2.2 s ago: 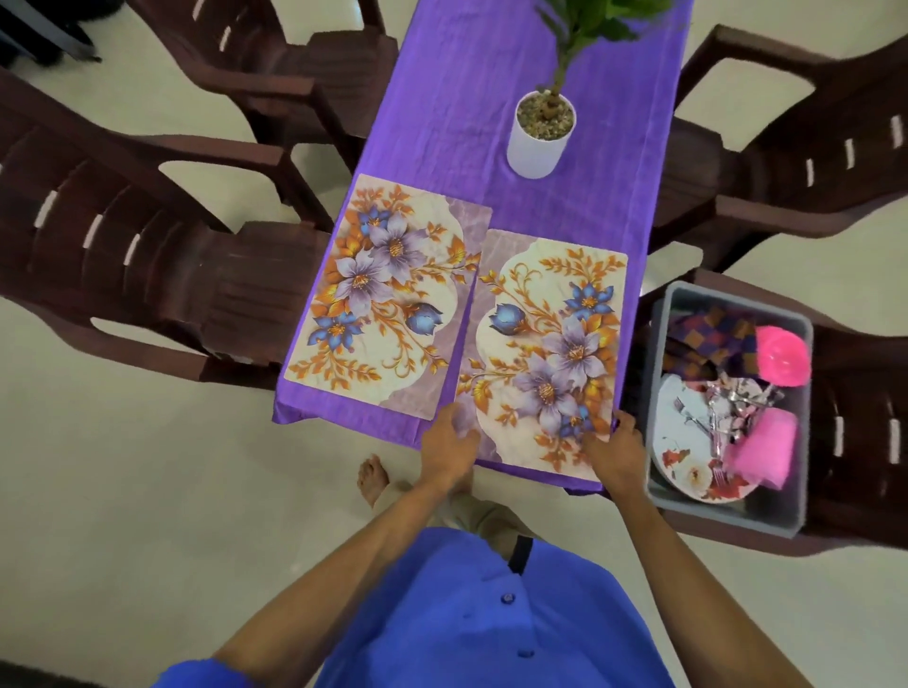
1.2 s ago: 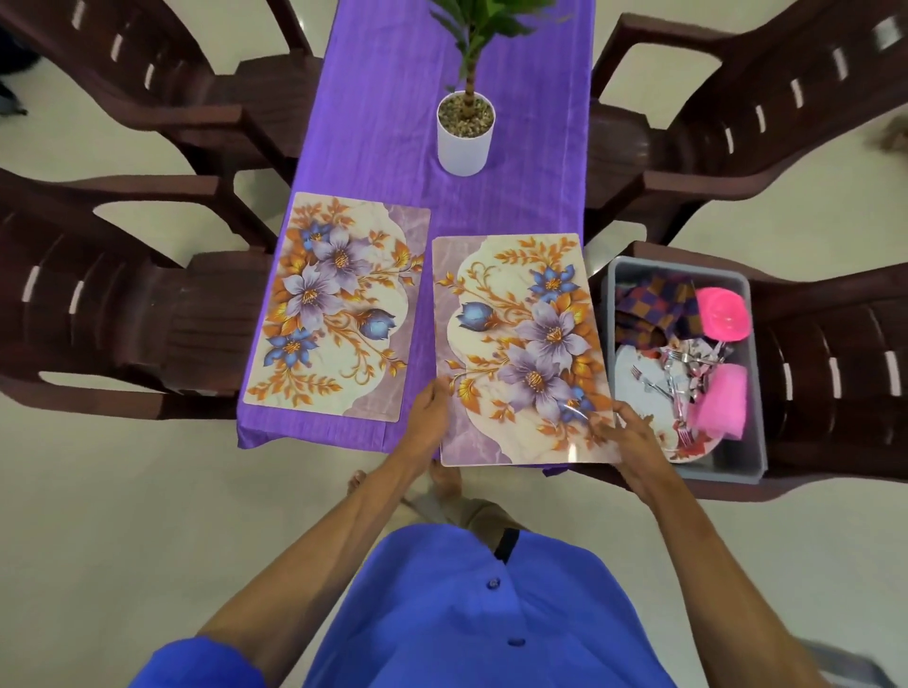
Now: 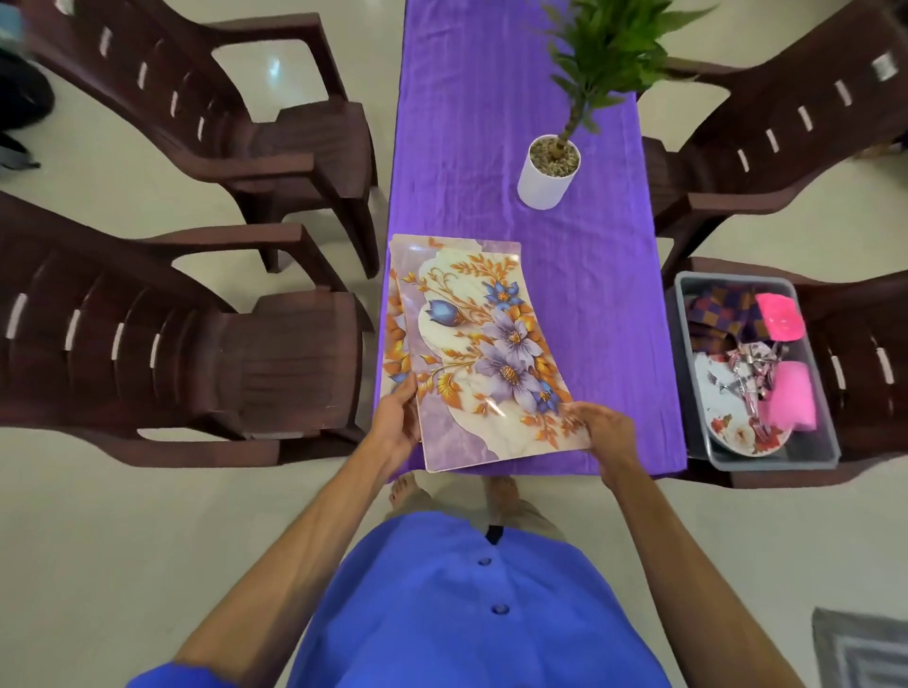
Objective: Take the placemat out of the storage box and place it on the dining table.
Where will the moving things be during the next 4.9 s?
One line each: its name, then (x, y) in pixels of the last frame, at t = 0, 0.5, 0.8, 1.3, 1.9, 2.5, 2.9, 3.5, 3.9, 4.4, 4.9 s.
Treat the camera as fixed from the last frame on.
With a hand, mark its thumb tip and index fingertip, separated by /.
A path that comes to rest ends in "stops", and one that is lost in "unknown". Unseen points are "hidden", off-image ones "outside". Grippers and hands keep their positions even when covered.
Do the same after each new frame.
floral placemat: (474, 348) (469, 355) (492, 362) (590, 366) (592, 351) (565, 323) (555, 309) (543, 308) (543, 316) (568, 342) (594, 356)
floral placemat: hidden hidden (404, 346) (453, 363) (460, 360) (401, 200) (428, 155) (431, 151) stops
left hand: (418, 377)/(436, 376) (402, 373)/(409, 384) (388, 366)/(391, 378) (392, 387)/(392, 396) (417, 408)/(407, 395) (362, 244)/(352, 235) (393, 173)/(385, 167) (411, 188)/(407, 202) (412, 247)/(405, 254) (494, 371)/(505, 384) (542, 410)/(529, 411)
right hand: (576, 415)/(571, 410) (548, 426)/(554, 423) (568, 438)/(572, 436) (666, 456)/(667, 447) (668, 433)/(669, 426) (633, 406)/(634, 400) (596, 403)/(601, 401) (580, 399)/(586, 397) (586, 410)/(591, 406) (633, 432)/(635, 422) (673, 460)/(676, 449)

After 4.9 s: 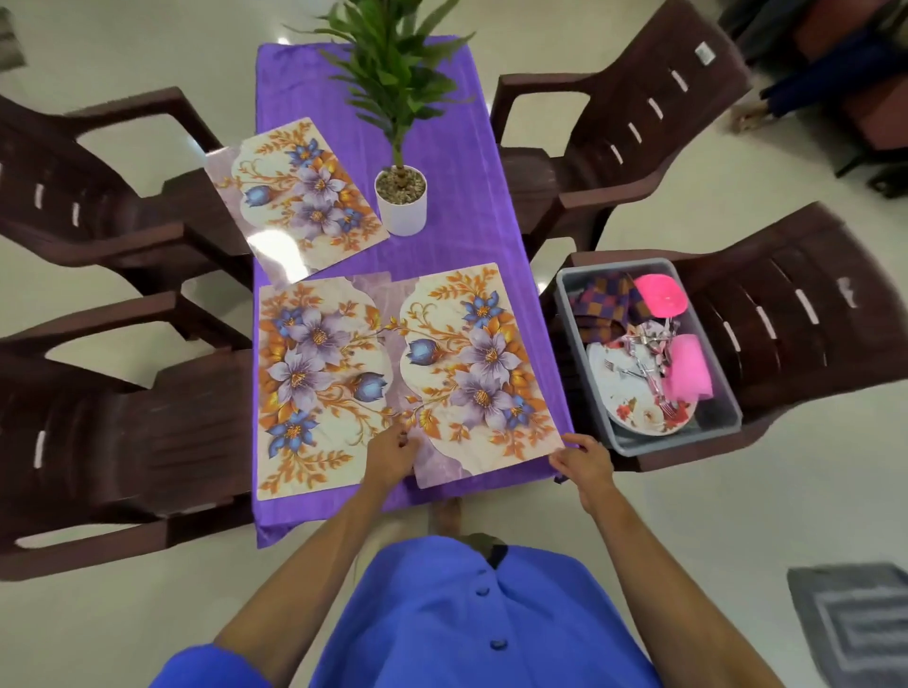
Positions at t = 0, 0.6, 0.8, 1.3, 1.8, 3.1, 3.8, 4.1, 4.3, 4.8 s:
floral placemat: (465, 370) (471, 361) (473, 356) stops
left hand: (415, 436)/(412, 438) (418, 419)/(409, 399) (417, 412)/(407, 380) (424, 430)/(412, 391) (421, 433)/(409, 390) (422, 430)/(415, 389) stops
right hand: (559, 460)/(563, 447) (541, 465)/(553, 433) (535, 470)/(546, 433) (544, 464)/(560, 427) stops

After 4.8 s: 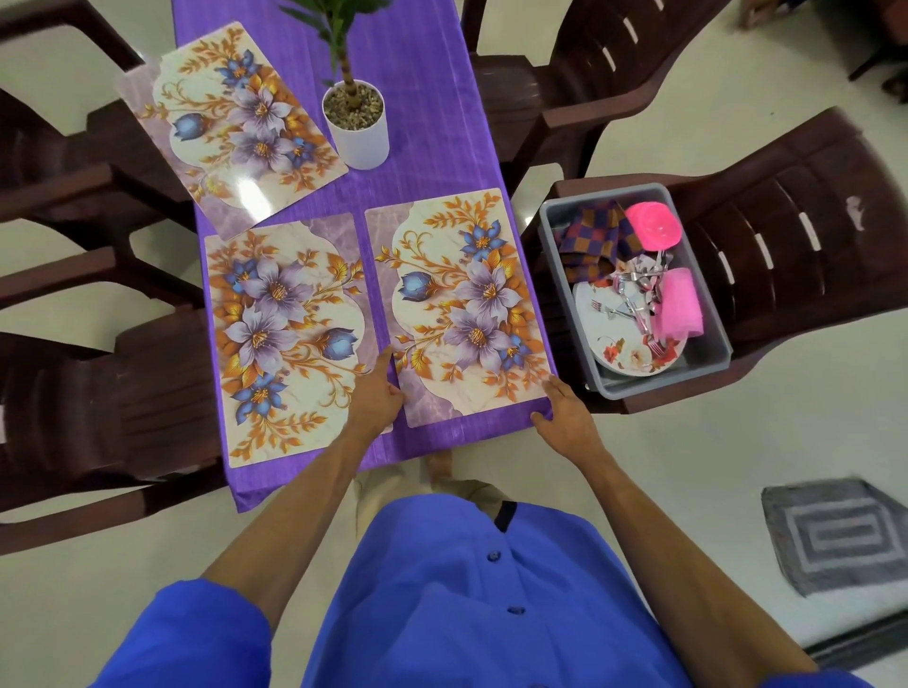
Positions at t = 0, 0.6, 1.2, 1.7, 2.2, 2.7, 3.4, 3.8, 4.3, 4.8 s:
floral placemat: (457, 304) (458, 304) (453, 285) stops
left hand: (400, 383)/(392, 346) (401, 383)/(393, 347) (394, 374)/(378, 352) (249, 418)/(243, 400) outside outside outside outside outside outside
right hand: (532, 414)/(546, 382) (535, 415)/(544, 384) (538, 401)/(546, 374) (389, 377)/(389, 365) (46, 533)/(57, 514) outside outside outside outside outside

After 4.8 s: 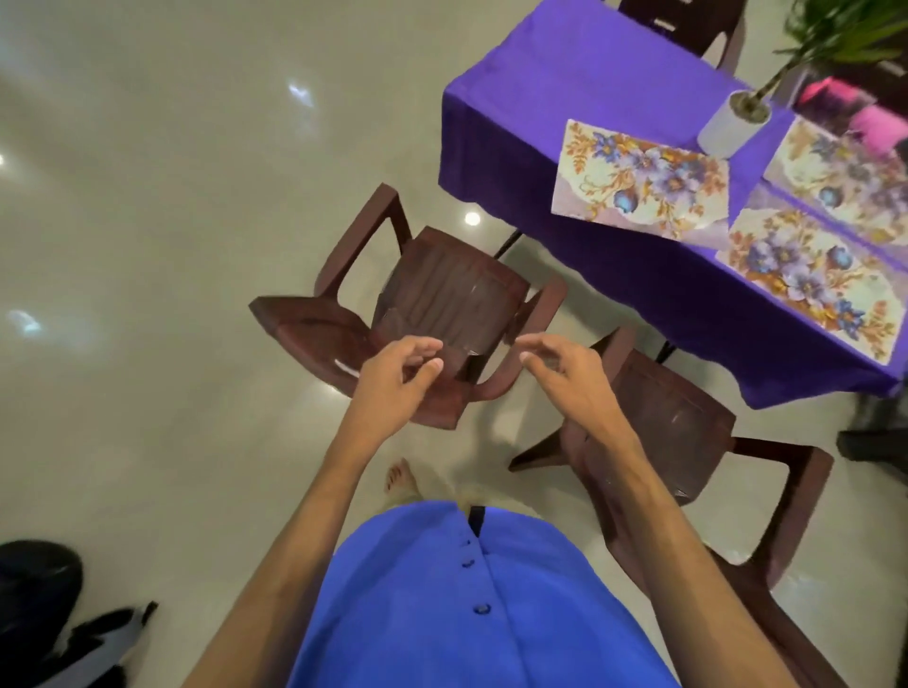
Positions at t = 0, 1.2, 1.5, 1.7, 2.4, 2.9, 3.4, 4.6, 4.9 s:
floral placemat: (643, 184) (646, 177) (594, 148) (520, 159) (295, 157) (336, 119) (377, 64) (532, 14) (549, 21)
left hand: (438, 367)/(441, 349) (513, 194)/(513, 191) (480, 200)/(483, 193) (428, 214)/(433, 210) (224, 165)/(201, 156) (241, 75)/(234, 56) (288, 16)/(283, 10) outside outside
right hand: (526, 356)/(517, 345) (600, 206)/(602, 203) (592, 187)/(587, 183) (541, 208)/(529, 209) (335, 208)/(328, 206) (386, 151)/(397, 146) (381, 90)/(394, 91) (539, 15)/(542, 26) (540, 54)/(537, 51)

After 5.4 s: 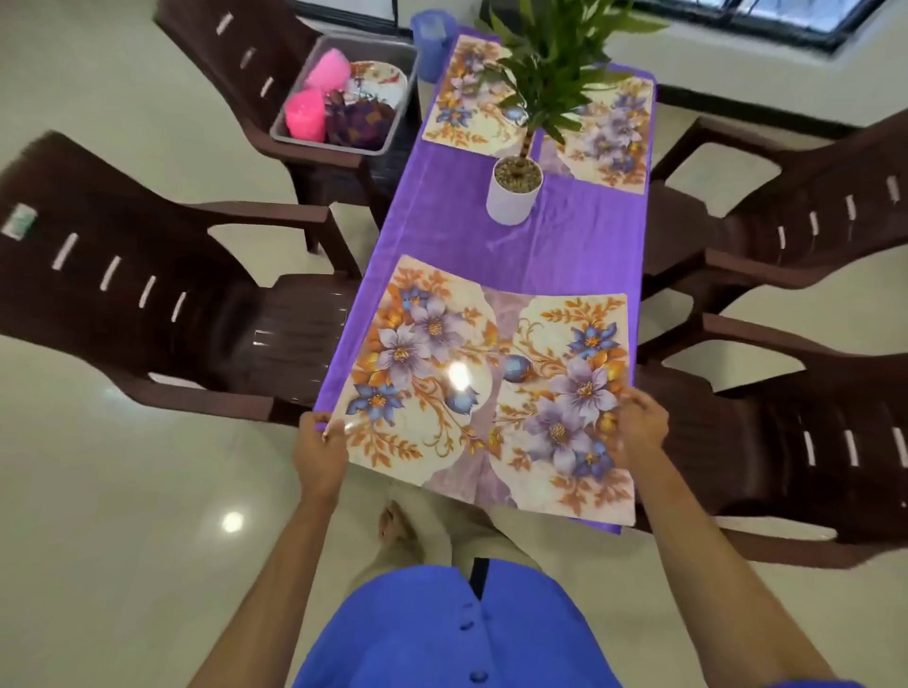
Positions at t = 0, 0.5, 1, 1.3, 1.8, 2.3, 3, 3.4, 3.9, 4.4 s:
floral placemat: (426, 379) (424, 334) (414, 350) (416, 347) (412, 346) (421, 345) (418, 341) (419, 333) stops
floral placemat: (565, 404) (562, 381) stops
left hand: (335, 427)/(331, 427) (346, 387)/(337, 388) (336, 407)/(319, 398) (338, 409)/(329, 393) (320, 401)/(317, 387) (329, 429)/(329, 380) (323, 427)/(324, 373) (328, 418)/(327, 368) (333, 414)/(329, 365) (334, 410)/(329, 365)
right hand: (618, 400)/(617, 395) (626, 382)/(632, 385) (470, 413)/(470, 395) (446, 433)/(454, 404) (451, 439)/(459, 436) (465, 425)/(479, 420) (448, 427)/(470, 412) (450, 424)/(472, 402) stops

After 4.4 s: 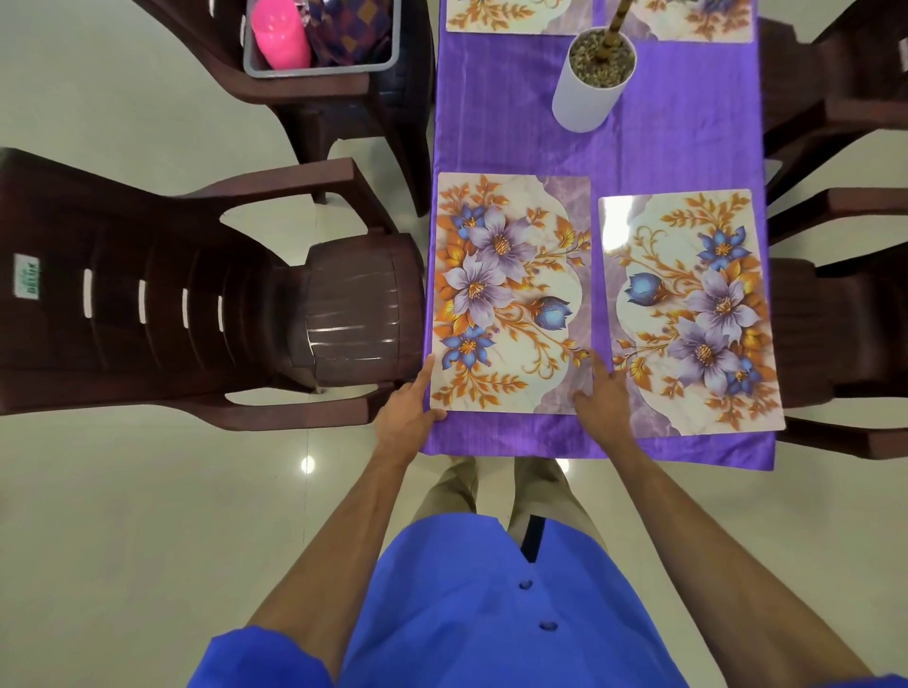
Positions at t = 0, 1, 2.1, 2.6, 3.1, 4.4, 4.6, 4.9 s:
floral placemat: (690, 311) (690, 311) (690, 311) (690, 311) (682, 316) (670, 284) stops
left hand: (448, 407)/(426, 358) (450, 404)/(429, 350) (450, 397)/(427, 349) (457, 391)/(425, 344) (597, 379)/(584, 343) (614, 360)/(603, 314) stops
right hand: (573, 387)/(591, 356) (577, 379)/(595, 351) (576, 379)/(591, 342) (586, 367)/(601, 339) (734, 361)/(769, 350) (766, 324)/(764, 322) stops

